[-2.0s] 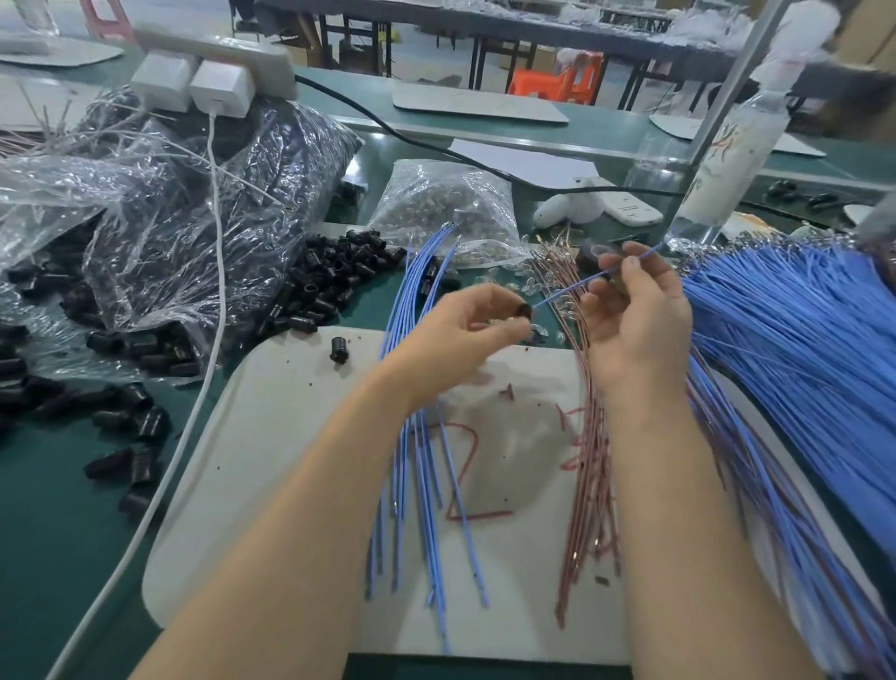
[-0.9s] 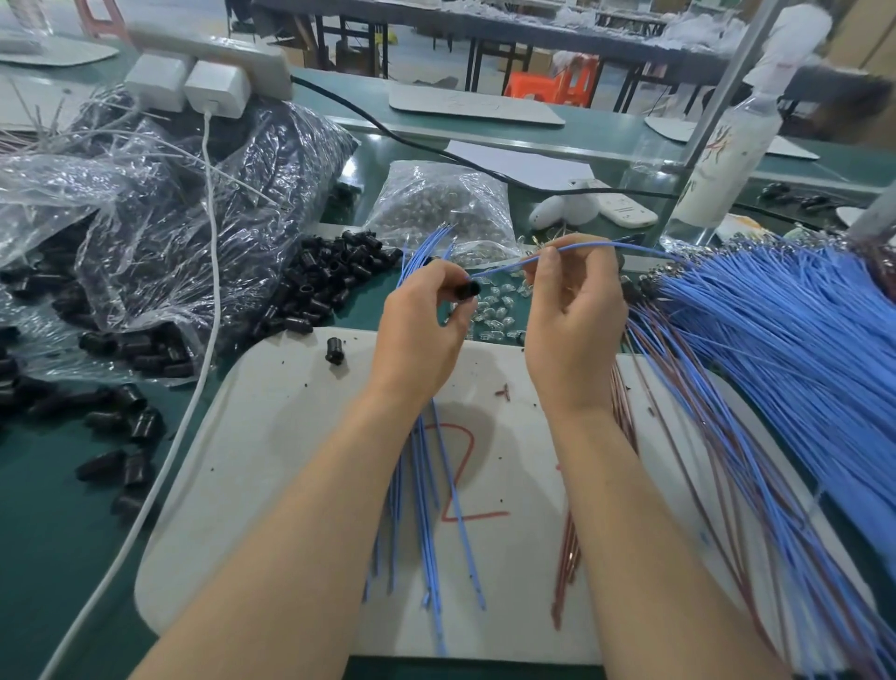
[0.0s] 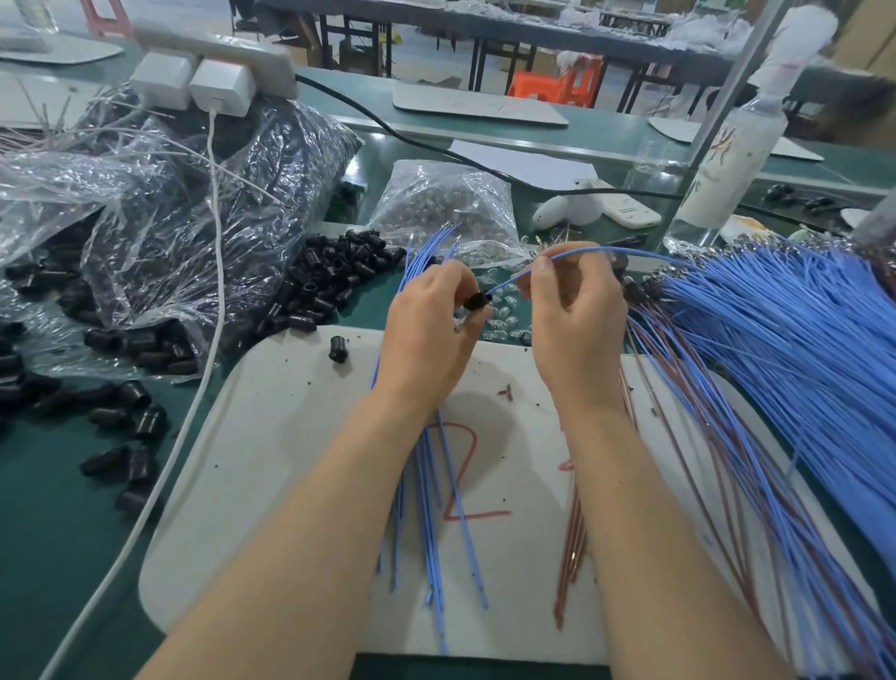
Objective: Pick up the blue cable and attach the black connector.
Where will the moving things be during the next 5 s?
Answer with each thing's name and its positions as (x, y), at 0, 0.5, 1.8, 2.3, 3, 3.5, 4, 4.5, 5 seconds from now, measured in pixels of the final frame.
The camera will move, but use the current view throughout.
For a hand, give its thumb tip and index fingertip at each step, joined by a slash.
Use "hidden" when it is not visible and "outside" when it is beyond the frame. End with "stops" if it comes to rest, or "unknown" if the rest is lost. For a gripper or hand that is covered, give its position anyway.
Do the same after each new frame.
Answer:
black connector: (476, 301) (497, 291) (464, 263) (467, 269) (471, 277) (457, 270) (472, 270) (471, 284) (494, 278)
blue cable: (623, 251) (619, 263) (434, 446) (437, 456) (424, 464) (429, 466) (419, 458) (409, 466) (453, 464)
left hand: (482, 305)/(474, 298) (509, 296)/(499, 287) (466, 273)/(467, 274) unknown
right hand: (542, 256)/(537, 257) (513, 276)/(510, 272) (476, 282)/(475, 299) (477, 301)/(468, 309) (465, 312)/(463, 324) (478, 294)/(483, 326) (561, 329)/(574, 332) (581, 325)/(582, 336) (607, 267)/(612, 252)

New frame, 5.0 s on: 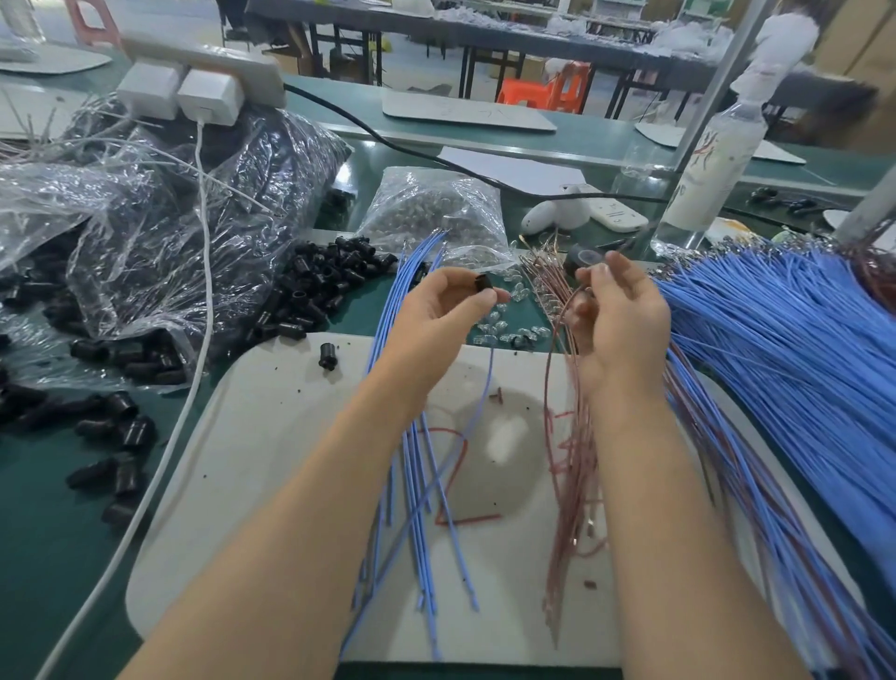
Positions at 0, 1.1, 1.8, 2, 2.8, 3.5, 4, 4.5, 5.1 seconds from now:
black connector: (483, 283) (482, 302) (480, 308) (477, 308) (476, 309) (480, 303) (464, 298) (470, 300) (476, 279)
blue cable: (445, 470) (424, 477) (396, 503) (386, 527) (385, 525) (386, 525) (385, 527) (386, 528) (389, 510)
brown cable: (547, 407) (678, 215) (691, 234) (678, 237) (699, 308) (691, 311) (696, 310) (689, 342) (693, 317)
left hand: (490, 291)/(488, 282) (490, 312)/(485, 305) (480, 314)/(485, 304) (478, 309)/(483, 296) (479, 315)/(482, 304) (480, 307)/(483, 296) (455, 304)/(471, 289) (461, 308)/(475, 290) (479, 287)/(477, 276)
right hand: (594, 270)/(599, 256) (566, 271)/(555, 268) (539, 268)/(531, 271) (532, 270)/(527, 277) (541, 284)/(517, 276) (534, 266)/(525, 281) (532, 261)/(520, 268) (515, 269)/(506, 276) (500, 281)/(493, 286)

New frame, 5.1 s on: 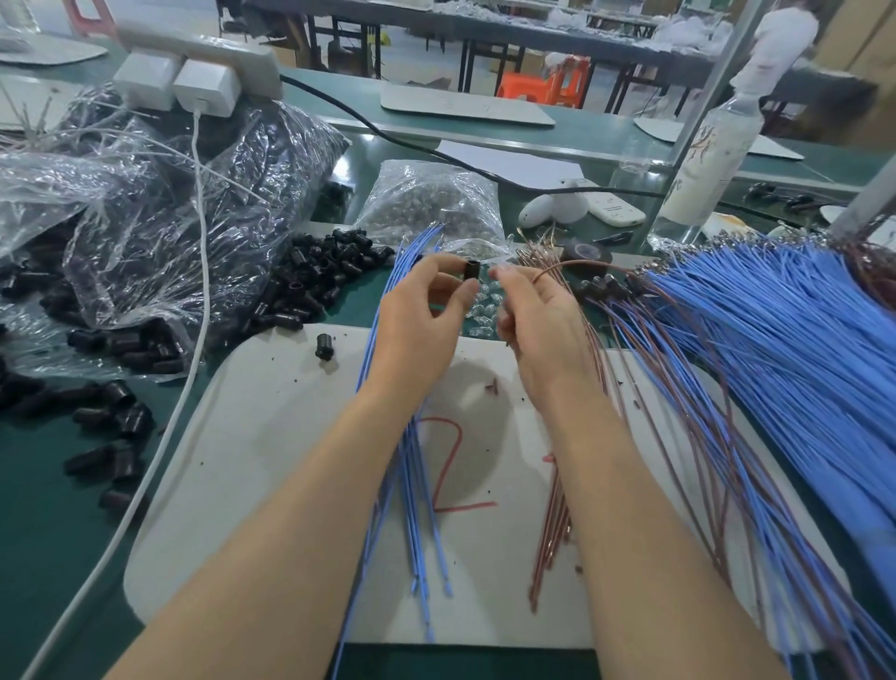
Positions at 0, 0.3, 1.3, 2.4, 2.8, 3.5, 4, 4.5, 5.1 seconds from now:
black connector: (472, 271) (501, 284) (492, 283) (468, 291) (466, 296) (480, 301) (475, 306) (479, 307) (470, 306)
blue cable: (385, 498) (396, 476) (397, 474) (383, 506) (381, 508) (346, 652) (349, 653) (349, 655) (369, 563)
brown cable: (686, 308) (693, 302) (700, 307) (637, 388) (708, 326) (686, 366) (674, 345) (676, 343) (667, 348)
left hand: (475, 278)/(473, 268) (486, 305)/(486, 300) (481, 304)/(481, 312) (467, 304)/(478, 286) (468, 305)/(475, 293) (477, 307)/(484, 290) (480, 308)/(478, 297) (480, 311)/(481, 301) (472, 308)/(473, 297)
right hand: (495, 273)/(489, 278) (503, 264)/(506, 276) (478, 277)/(493, 287) (514, 254)/(492, 279) (541, 243)/(513, 282) (536, 251)/(513, 288) (498, 275)/(498, 280) (509, 272)/(514, 292) (496, 286)/(490, 297)

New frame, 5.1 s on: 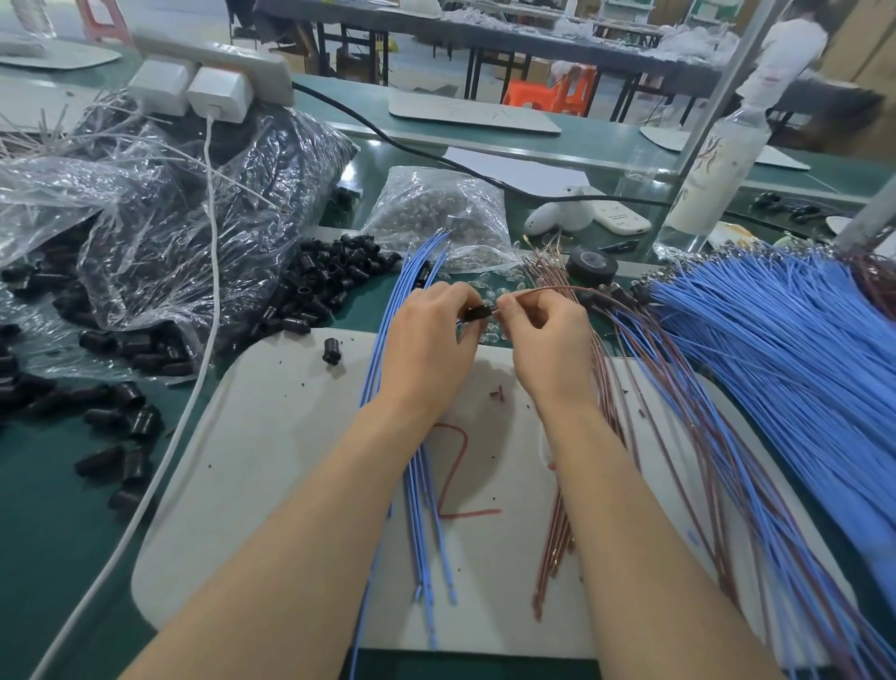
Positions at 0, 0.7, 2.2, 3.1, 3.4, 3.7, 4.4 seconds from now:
black connector: (476, 313) (473, 293) (428, 269) (459, 288) (467, 290) (475, 297) (486, 303)
blue cable: (372, 568) (361, 603) (412, 479) (411, 517) (410, 518) (399, 513) (393, 512)
brown cable: (672, 358) (689, 358) (621, 444) (638, 380) (629, 388) (639, 397) (656, 418)
left hand: (478, 315)/(479, 303) (473, 302)/(483, 287) (439, 275)/(430, 276) (455, 296)/(463, 283) (462, 296)/(468, 284) (472, 304)/(476, 289) (487, 309)/(500, 292)
right hand: (502, 294)/(496, 304) (499, 296)/(486, 290) (493, 302)/(482, 312) (508, 268)/(494, 272) (504, 274)/(491, 274) (499, 284)/(489, 282) (510, 278)/(474, 286)

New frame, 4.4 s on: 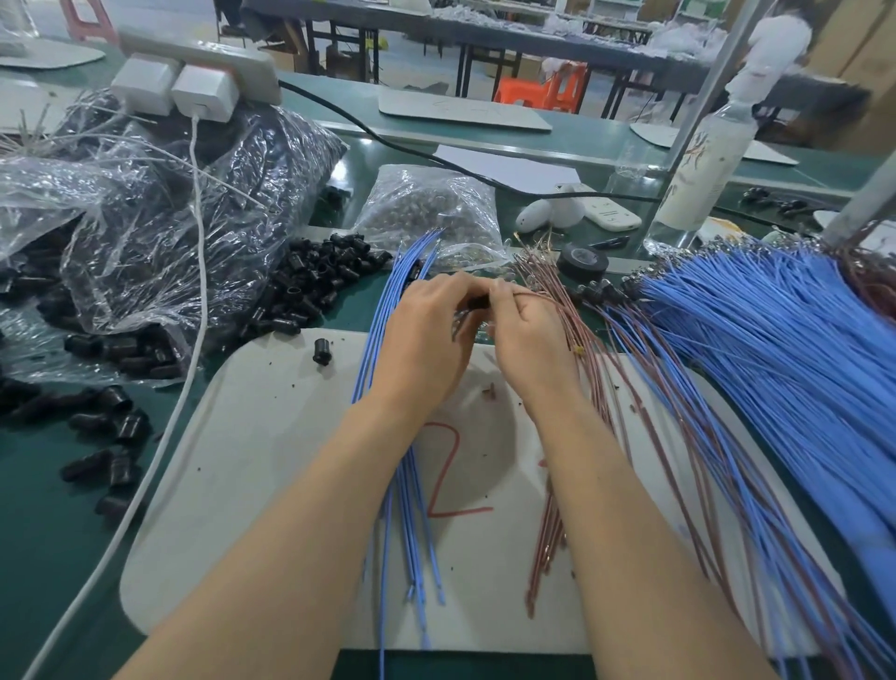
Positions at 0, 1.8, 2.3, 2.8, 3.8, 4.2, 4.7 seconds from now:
black connector: (477, 301) (487, 268) (396, 255) (417, 256) (467, 268) (487, 296) (493, 305)
blue cable: (386, 512) (375, 532) (378, 462) (388, 448) (378, 491) (379, 502) (381, 502)
brown cable: (647, 414) (598, 323) (364, 404) (440, 459) (427, 469) (438, 468) (439, 467)
left hand: (478, 307)/(491, 289) (487, 275)/(494, 265) (399, 258)/(414, 273) (423, 266)/(423, 261) (465, 281)/(468, 265) (492, 311)/(498, 290) (494, 321)/(509, 300)
right hand: (501, 276)/(465, 284) (504, 249)/(499, 259) (377, 417)/(382, 410) (392, 358)/(402, 359) (447, 313)/(455, 330) (483, 315)/(473, 301) (496, 319)/(478, 312)

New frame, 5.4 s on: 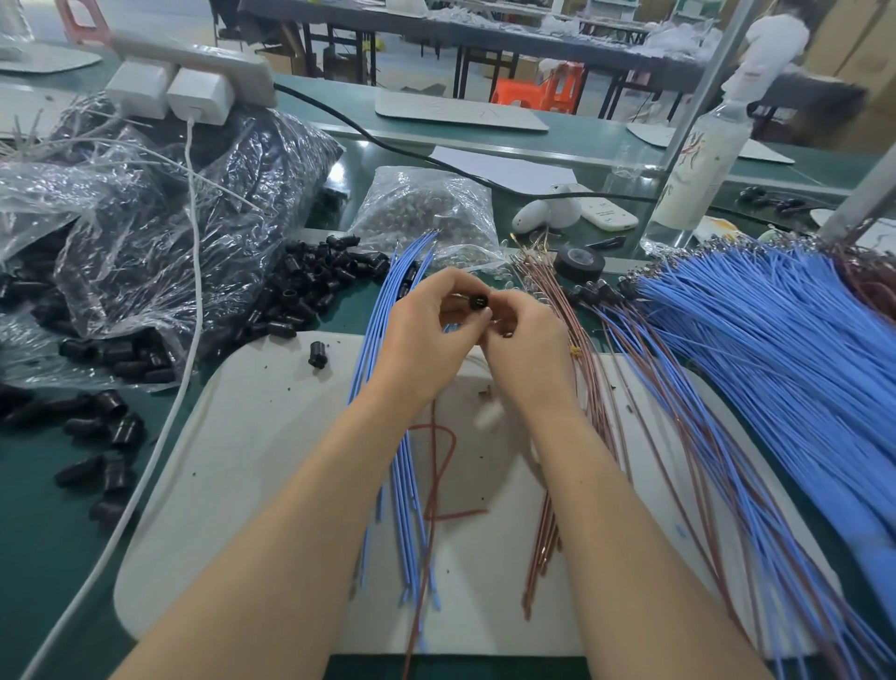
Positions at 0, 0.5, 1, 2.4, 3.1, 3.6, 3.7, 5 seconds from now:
black connector: (477, 301) (467, 294) (466, 297) (422, 285) (440, 295) (460, 305) (457, 305) (388, 254)
blue cable: (378, 505) (379, 510) (377, 510) (371, 522) (376, 523) (372, 517) (373, 518) (360, 513)
brown cable: (433, 470) (415, 489) (415, 489) (424, 486) (424, 493) (421, 502) (420, 502) (418, 489)
small metal spring: hidden hidden hidden (448, 304) (457, 292) (475, 296) (471, 297) hidden
left hand: (486, 314)/(493, 297) (451, 312)/(460, 306) (447, 311)/(468, 296) (421, 289)/(424, 286) (430, 299)/(437, 298) (453, 310)/(457, 298) (452, 310)/(455, 297) (396, 258)/(395, 251)
right hand: (487, 317)/(475, 298) (457, 291)/(468, 286) (461, 303)/(462, 290) (449, 305)/(452, 297) (466, 286)/(459, 278) (482, 290)/(477, 286) (478, 290)/(473, 285) (414, 316)/(422, 308)

